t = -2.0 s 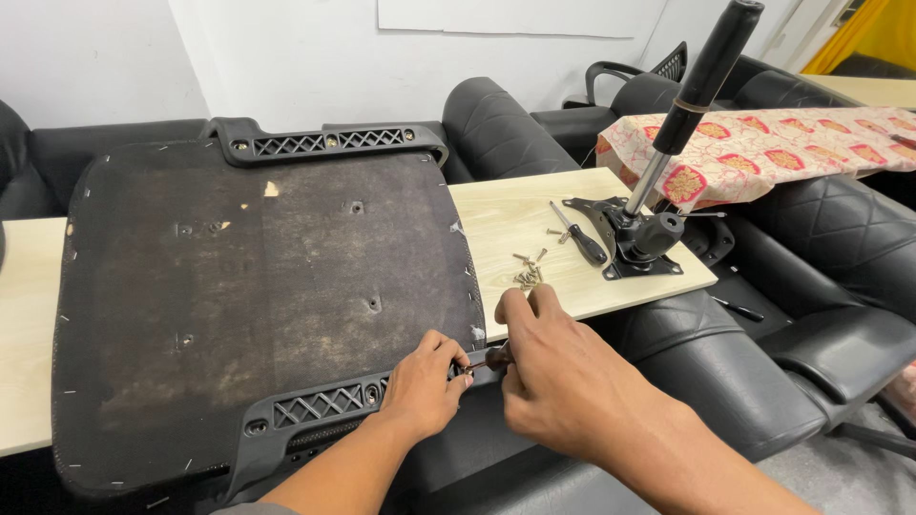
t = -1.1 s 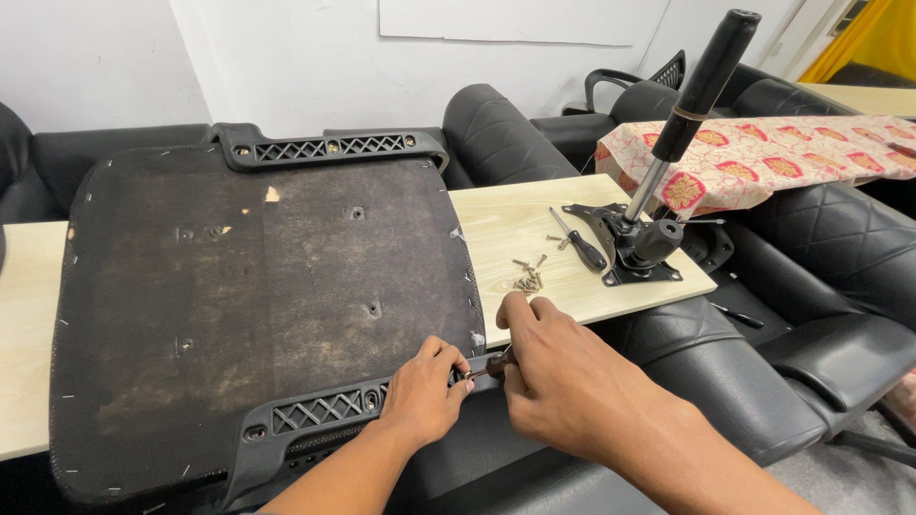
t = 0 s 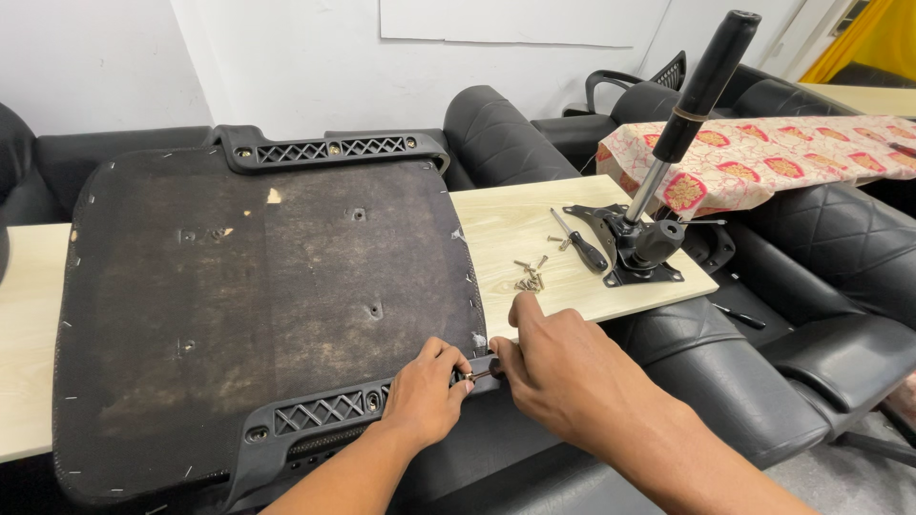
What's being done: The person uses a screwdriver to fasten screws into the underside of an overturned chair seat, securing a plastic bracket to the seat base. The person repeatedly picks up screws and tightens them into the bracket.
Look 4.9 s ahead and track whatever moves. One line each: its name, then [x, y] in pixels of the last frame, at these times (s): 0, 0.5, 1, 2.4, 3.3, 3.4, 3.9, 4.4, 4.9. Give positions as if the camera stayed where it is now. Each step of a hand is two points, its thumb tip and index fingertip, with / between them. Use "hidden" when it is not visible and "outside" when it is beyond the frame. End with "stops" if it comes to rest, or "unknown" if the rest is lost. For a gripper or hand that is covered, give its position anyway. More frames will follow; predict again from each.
right hand: [507, 353]/[538, 345] [520, 378]/[506, 332] [499, 357]/[537, 354] [504, 358]/[503, 315] [501, 359]/[510, 320] [506, 352]/[524, 322] [502, 359]/[511, 320] [507, 355]/[532, 334] [507, 361]/[517, 321]

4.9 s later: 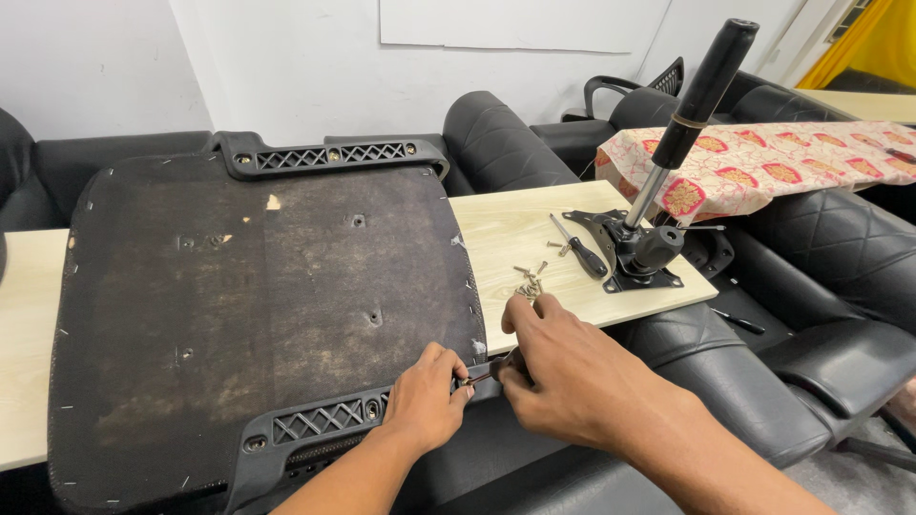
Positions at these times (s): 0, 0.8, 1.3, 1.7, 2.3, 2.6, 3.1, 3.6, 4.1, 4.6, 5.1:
right hand: [505, 369]/[514, 329] [510, 351]/[542, 341] [501, 356]/[506, 326] [513, 352]/[542, 347] [507, 360]/[518, 335] [511, 367]/[509, 331] [515, 352]/[542, 342] [513, 371]/[509, 331] [510, 357]/[531, 340] [507, 361]/[533, 341] [502, 375]/[514, 334]

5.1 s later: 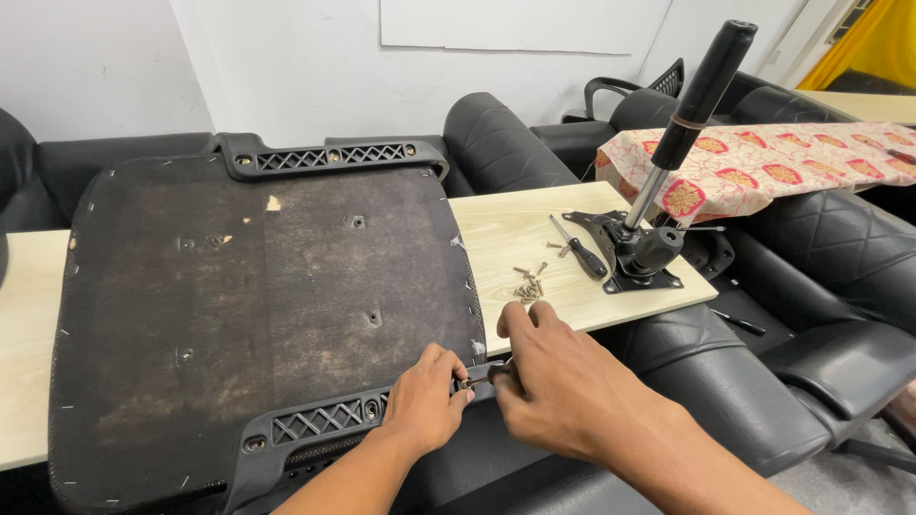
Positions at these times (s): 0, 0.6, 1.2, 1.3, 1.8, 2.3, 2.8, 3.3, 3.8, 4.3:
right hand: [501, 376]/[512, 335] [506, 355]/[534, 338] [513, 358]/[536, 335] [503, 356]/[515, 315] [499, 351]/[533, 338] [515, 384]/[506, 363] [508, 389]/[509, 379] [496, 379]/[521, 361] [507, 400]/[511, 376] [509, 420]/[520, 402]

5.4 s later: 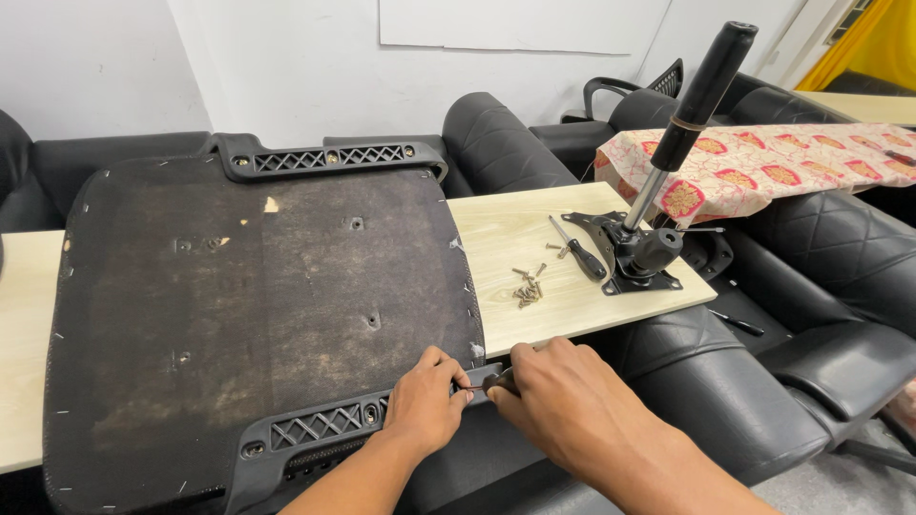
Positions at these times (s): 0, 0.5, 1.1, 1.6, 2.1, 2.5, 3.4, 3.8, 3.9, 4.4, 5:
black-handled screwdriver: [494, 383] [490, 384] [496, 384] [553, 314] [536, 327] [521, 322] [488, 301] stops
left hand: [467, 395]/[462, 391] [469, 395]/[461, 389] [467, 395]/[459, 385] [471, 397]/[459, 374] [466, 384]/[453, 372] [461, 384]/[450, 374] [457, 377]/[444, 362] [453, 377]/[443, 364] [452, 376]/[442, 363] [458, 350]/[444, 358] [458, 349]/[443, 360]
right hand: [500, 400]/[538, 392] [495, 393]/[517, 376] [496, 377]/[538, 362] [574, 300]/[587, 301] [559, 330]/[564, 328] [547, 347]/[554, 324] [502, 337]/[520, 318] [510, 303]/[525, 301] [528, 291]/[535, 294] [545, 267]/[548, 258] [545, 265]/[540, 250]

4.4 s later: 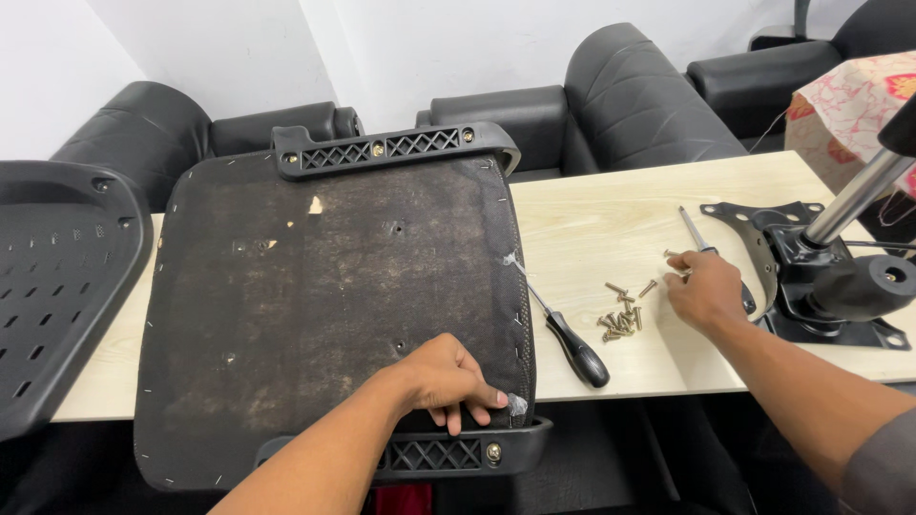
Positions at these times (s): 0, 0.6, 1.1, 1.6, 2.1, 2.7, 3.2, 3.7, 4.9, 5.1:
metal screw: [671, 255] [660, 255] [645, 257] [625, 262] [571, 318] [513, 360] [372, 471] [337, 503] [341, 488] [337, 494]
left hand: [498, 402]/[480, 407] [499, 399]/[482, 408] [498, 399]/[482, 406] [497, 401]/[484, 407] [483, 400]/[471, 406] [353, 440]/[338, 447] outside/[337, 449] outside/[332, 456] [355, 514]/[352, 456] [362, 498]/[362, 476]
right hand: [667, 277]/[674, 264] [669, 272]/[665, 249] [645, 264]/[644, 257] [622, 268]/[632, 264] [574, 307]/[583, 302] [521, 364]/[527, 355] [416, 464]/[402, 462] [375, 488]/[378, 477] [372, 465]/[394, 463] [378, 466]/[396, 464]

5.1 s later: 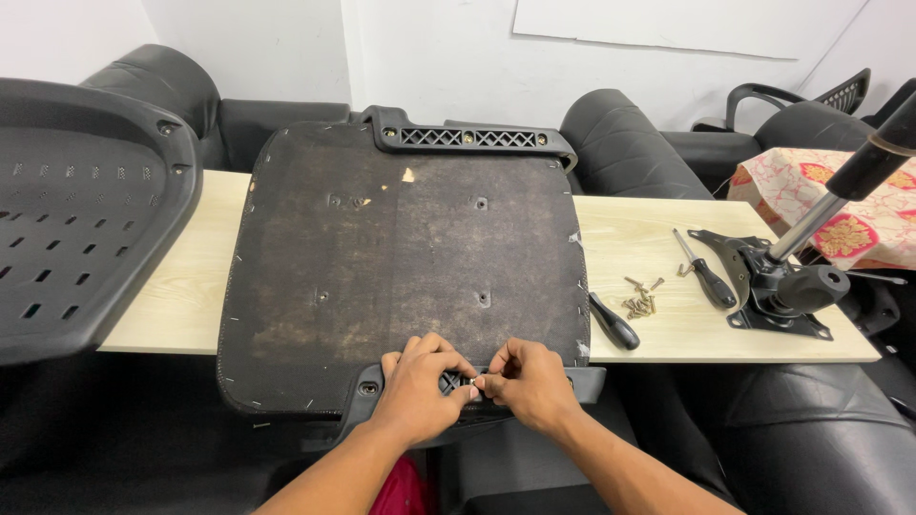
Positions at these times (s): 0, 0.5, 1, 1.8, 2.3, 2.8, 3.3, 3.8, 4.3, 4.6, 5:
black-handled screwdriver: [598, 306] [598, 306] [597, 307] [592, 309] [600, 307] [638, 279] [579, 304] [522, 351] [510, 362] stops
right hand: [479, 379]/[495, 377] [560, 343]/[568, 345] [617, 342]/[622, 330] [609, 345]/[619, 323] [647, 305]/[629, 304] [656, 271]/[678, 262] [594, 271]/[621, 260] [544, 344]/[559, 311] [503, 360]/[528, 330] [501, 363]/[528, 333] [494, 357]/[522, 334]

